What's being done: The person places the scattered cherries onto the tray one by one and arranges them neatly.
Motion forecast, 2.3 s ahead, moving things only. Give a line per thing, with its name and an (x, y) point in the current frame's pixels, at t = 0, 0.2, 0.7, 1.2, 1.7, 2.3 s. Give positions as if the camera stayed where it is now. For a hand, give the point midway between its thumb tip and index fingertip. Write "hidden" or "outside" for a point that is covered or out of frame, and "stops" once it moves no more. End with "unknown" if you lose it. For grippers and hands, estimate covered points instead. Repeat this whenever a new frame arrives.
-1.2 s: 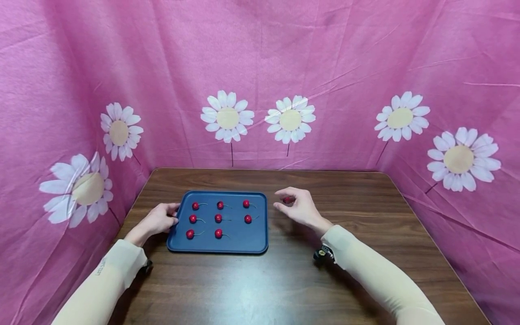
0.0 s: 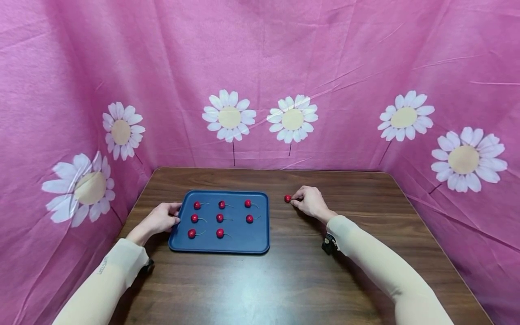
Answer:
red cherry with stem: (288, 199) (287, 198) (287, 198) (283, 198) (271, 207) (253, 227)
right hand: (297, 203) (297, 203) (296, 201) (294, 203) (282, 210) (263, 230)

